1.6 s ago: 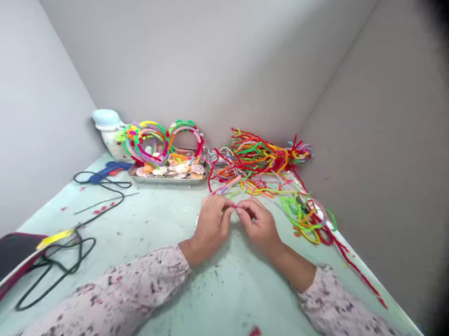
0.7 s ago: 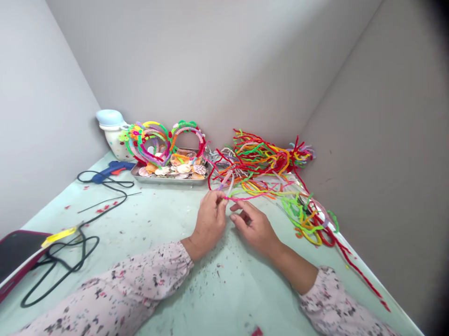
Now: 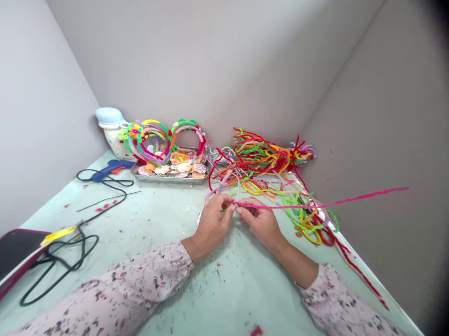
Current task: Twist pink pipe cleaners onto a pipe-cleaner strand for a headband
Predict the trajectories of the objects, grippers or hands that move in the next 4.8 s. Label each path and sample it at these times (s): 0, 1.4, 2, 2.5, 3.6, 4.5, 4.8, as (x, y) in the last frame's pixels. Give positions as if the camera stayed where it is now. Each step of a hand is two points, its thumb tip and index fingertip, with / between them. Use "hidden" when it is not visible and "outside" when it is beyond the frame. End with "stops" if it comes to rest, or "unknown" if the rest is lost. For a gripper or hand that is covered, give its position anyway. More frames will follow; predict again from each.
pink pipe cleaner: (309, 206) (312, 221) (310, 215) (312, 215) (320, 224) (313, 240) (285, 266)

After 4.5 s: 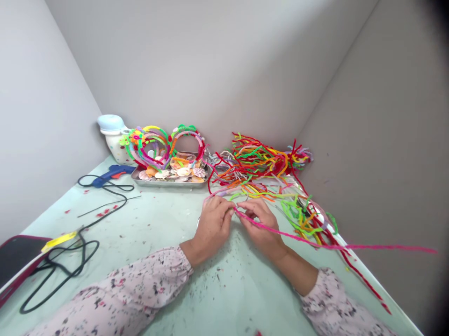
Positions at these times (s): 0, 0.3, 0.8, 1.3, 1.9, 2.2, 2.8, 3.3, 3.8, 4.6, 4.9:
pink pipe cleaner: (312, 244) (285, 270) (296, 271) (300, 228) (278, 195) (265, 192) (252, 191) (251, 188) (268, 184) (242, 191) (243, 191)
right hand: (242, 214)/(237, 205) (240, 213)/(237, 207) (240, 213)/(238, 208) (241, 212)/(237, 209) (239, 212)/(238, 211) (239, 212)/(238, 213) (240, 211)/(238, 215) (240, 210)/(238, 217) (240, 211)/(238, 212) (242, 212)/(241, 222) (241, 212)/(240, 215)

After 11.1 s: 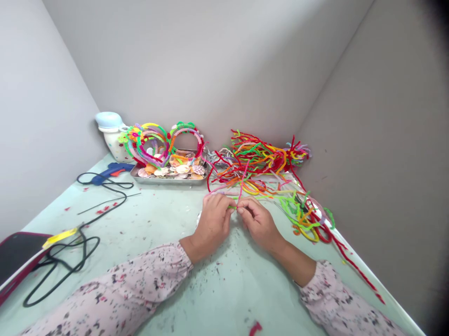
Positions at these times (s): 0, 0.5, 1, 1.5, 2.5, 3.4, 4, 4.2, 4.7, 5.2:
pink pipe cleaner: (241, 187) (239, 189) (242, 187) (239, 188) (256, 196) (264, 200) (267, 202) stops
lilac and green wrapped headband: (221, 193) (221, 193) (222, 194) (223, 191) (226, 185) (222, 191) stops
left hand: (231, 210)/(237, 209) (232, 210)/(237, 209) (232, 210)/(237, 208) (229, 204)/(233, 202) (224, 199)/(228, 198) (233, 207)/(236, 208) (233, 209)/(237, 212) stops
right hand: (241, 209)/(238, 212) (241, 208)/(238, 209) (240, 209)/(237, 211) (243, 206)/(240, 203) (248, 205)/(246, 197) (247, 202)/(243, 203) stops

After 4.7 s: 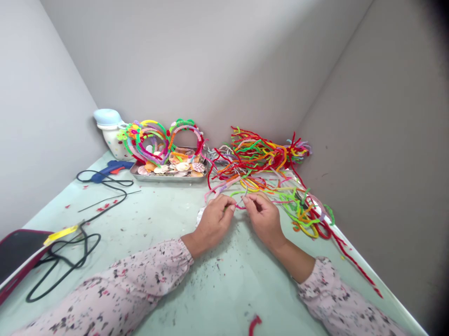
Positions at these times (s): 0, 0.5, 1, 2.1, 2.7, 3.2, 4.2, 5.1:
pink pipe cleaner: (267, 200) (267, 202) (259, 201) (274, 255) (258, 255) (269, 254) (308, 220) (281, 177)
left hand: (233, 206)/(237, 208) (234, 207)/(237, 211) (226, 196)/(230, 195) (230, 203)/(234, 202) stops
right hand: (246, 199)/(243, 200) (245, 199)/(242, 200) (232, 216)/(227, 214) (240, 208)/(237, 200) (241, 207)/(237, 199) (241, 206)/(238, 199) (239, 204)/(238, 202) (238, 204)/(237, 205)

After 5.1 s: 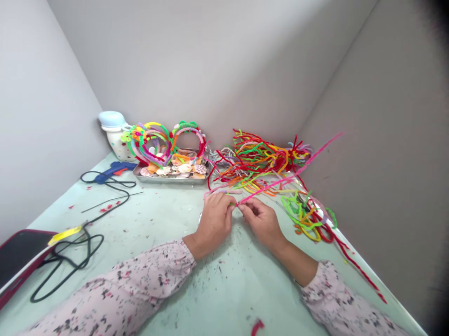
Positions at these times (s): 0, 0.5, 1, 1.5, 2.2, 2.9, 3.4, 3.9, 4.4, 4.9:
pink pipe cleaner: (284, 180) (271, 174) (262, 180) (254, 176) (256, 176) (250, 176) stops

